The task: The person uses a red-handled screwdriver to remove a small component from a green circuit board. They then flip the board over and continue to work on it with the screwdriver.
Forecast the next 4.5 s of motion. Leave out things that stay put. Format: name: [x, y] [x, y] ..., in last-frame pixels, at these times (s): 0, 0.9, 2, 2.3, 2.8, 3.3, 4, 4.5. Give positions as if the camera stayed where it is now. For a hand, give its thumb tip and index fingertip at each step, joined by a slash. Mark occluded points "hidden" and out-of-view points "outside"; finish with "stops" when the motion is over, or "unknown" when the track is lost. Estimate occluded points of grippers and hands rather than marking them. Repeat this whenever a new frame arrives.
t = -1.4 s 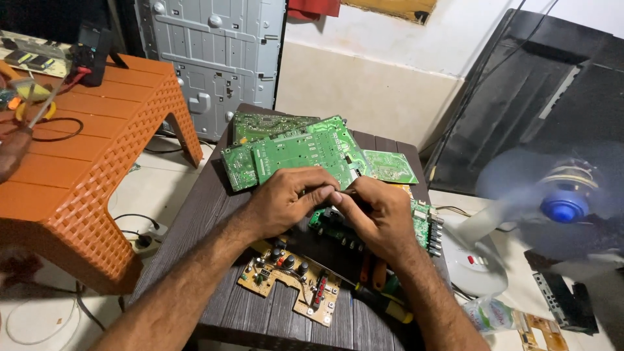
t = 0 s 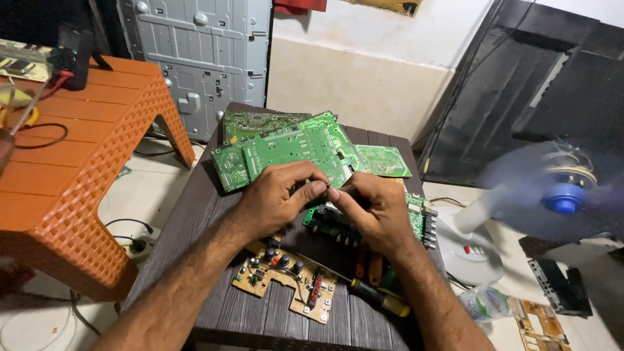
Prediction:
left hand: [325, 181]/[328, 186] [327, 180]/[332, 182] [325, 186]/[329, 185] [320, 180]/[323, 178] [323, 182]/[329, 180] [319, 177]/[323, 174] [325, 183]/[333, 184] [320, 182]/[321, 178]
right hand: [330, 191]/[345, 204] [327, 191]/[342, 193] [333, 188]/[346, 204] [333, 185]/[343, 200] [329, 190]/[337, 192] [337, 184]/[345, 199] [334, 185]/[342, 198] [342, 180]/[343, 194]

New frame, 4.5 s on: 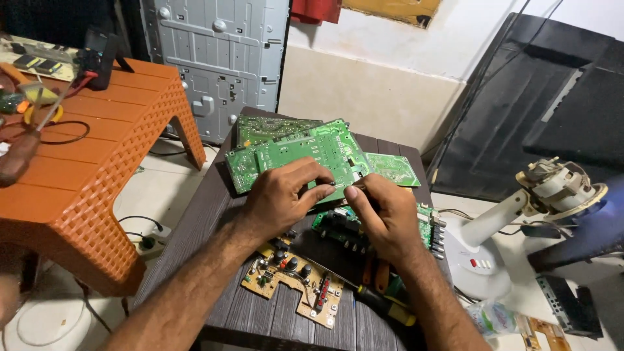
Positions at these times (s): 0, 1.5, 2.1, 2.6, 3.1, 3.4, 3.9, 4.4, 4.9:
red utility knife: [369, 192] [362, 196] [358, 196] [354, 199] [351, 202] [334, 239] stops
small dark electronic component: [334, 185] [337, 190] [335, 189] [340, 194] [322, 171] [325, 176] [334, 191] stops
left hand: [330, 188]/[331, 184] [333, 188]/[341, 183] [333, 192]/[340, 183] [339, 194]/[347, 191] [320, 172]/[321, 166] [325, 179]/[323, 172] [334, 191]/[332, 184] [337, 195]/[334, 188] [336, 196]/[333, 192]
right hand: [352, 187]/[353, 200] [337, 195]/[345, 190] [339, 193]/[343, 190] [345, 193]/[356, 211] [328, 200]/[335, 189] [333, 195]/[335, 188] [337, 190]/[337, 188] [340, 191]/[338, 193] [340, 195]/[339, 193]

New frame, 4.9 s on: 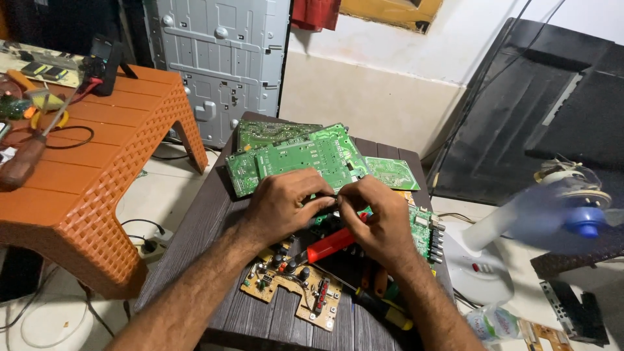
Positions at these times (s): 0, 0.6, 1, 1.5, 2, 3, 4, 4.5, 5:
red utility knife: [332, 243] [332, 243] [332, 243] [331, 244] [330, 236] [361, 189] [365, 199] stops
small dark electronic component: [336, 197] [332, 193] [336, 198] [318, 169] [301, 154] [328, 177] [340, 192] stops
left hand: [334, 200]/[331, 196] [327, 195]/[330, 192] [333, 199]/[334, 194] [314, 169]/[317, 163] [298, 156]/[303, 159] [326, 179]/[327, 173] [340, 196]/[343, 190] [334, 186]/[341, 186] [336, 191]/[340, 194]
right hand: [339, 199]/[338, 196] [345, 194]/[342, 194] [338, 197]/[340, 198] [319, 247]/[319, 231] [333, 252]/[322, 239] [349, 197]/[344, 182] [344, 195]/[352, 209] [338, 197]/[347, 193] [341, 196]/[348, 203]

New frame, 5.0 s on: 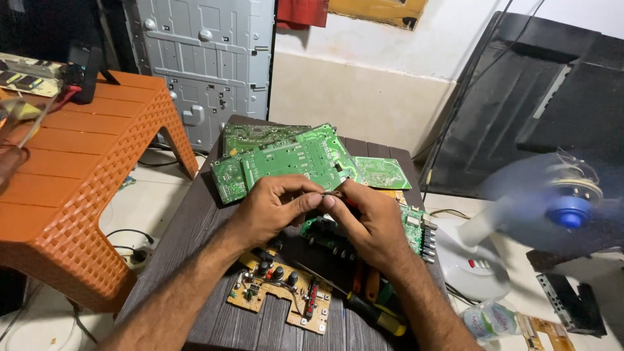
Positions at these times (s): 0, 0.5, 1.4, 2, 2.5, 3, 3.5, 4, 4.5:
red utility knife: [348, 202] [363, 197] [354, 204] [350, 204] [354, 201] [350, 207] [352, 202] [349, 205] [355, 204]
right hand: [328, 199]/[335, 205] [338, 192]/[341, 199] [329, 198]/[338, 209] [326, 198]/[331, 202] [323, 200]/[334, 192] [327, 200]/[335, 208] [324, 201]/[334, 194] [324, 201]/[331, 202] [329, 199]/[342, 212]

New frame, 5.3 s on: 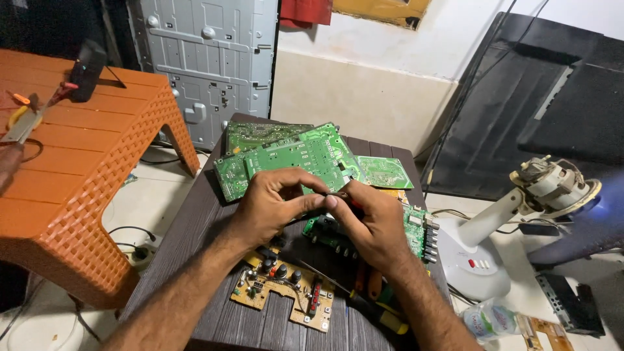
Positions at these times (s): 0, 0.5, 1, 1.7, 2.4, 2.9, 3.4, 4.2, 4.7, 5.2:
red utility knife: [354, 203] [354, 202] [370, 200] [352, 202] [350, 199] [358, 205] [352, 201] [351, 202] [365, 198] [356, 200]
right hand: [330, 198]/[339, 207] [327, 202]/[338, 195] [343, 193]/[348, 204] [328, 201]/[336, 204] [336, 196]/[343, 212] [337, 195]/[341, 212] [332, 197]/[338, 204] [330, 198]/[338, 202] [340, 192]/[347, 204] [330, 198]/[340, 202]

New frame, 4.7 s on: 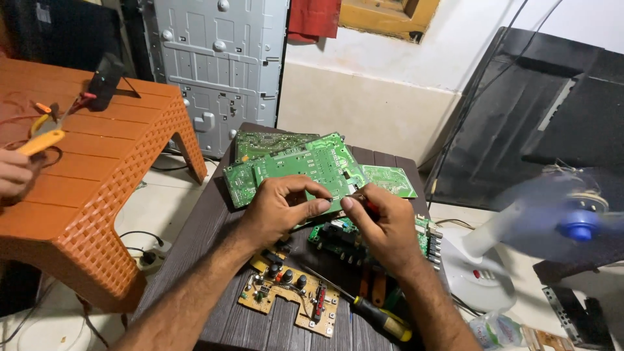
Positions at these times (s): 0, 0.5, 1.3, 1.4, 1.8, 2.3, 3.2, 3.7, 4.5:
red utility knife: [370, 206] [361, 207] [336, 224] [331, 252] stops
small dark electronic component: [331, 200] [332, 200] [304, 169] [316, 179] [329, 204] [445, 185] hidden hidden hidden
left hand: [329, 203]/[332, 197] [329, 205]/[331, 197] [304, 169]/[304, 167] [313, 180]/[316, 175] [327, 206]/[328, 198] [319, 193]/[317, 188] [303, 175]/[301, 178] [286, 166]/[278, 157] [272, 162]/[266, 158]
right hand: [346, 200]/[352, 211] [336, 205]/[346, 209] [315, 223]/[324, 208] [317, 222]/[326, 206] [327, 206]/[330, 204] [450, 186]/[455, 178] [511, 341]/[513, 333] [504, 300]/[516, 294] [335, 208]/[352, 180]

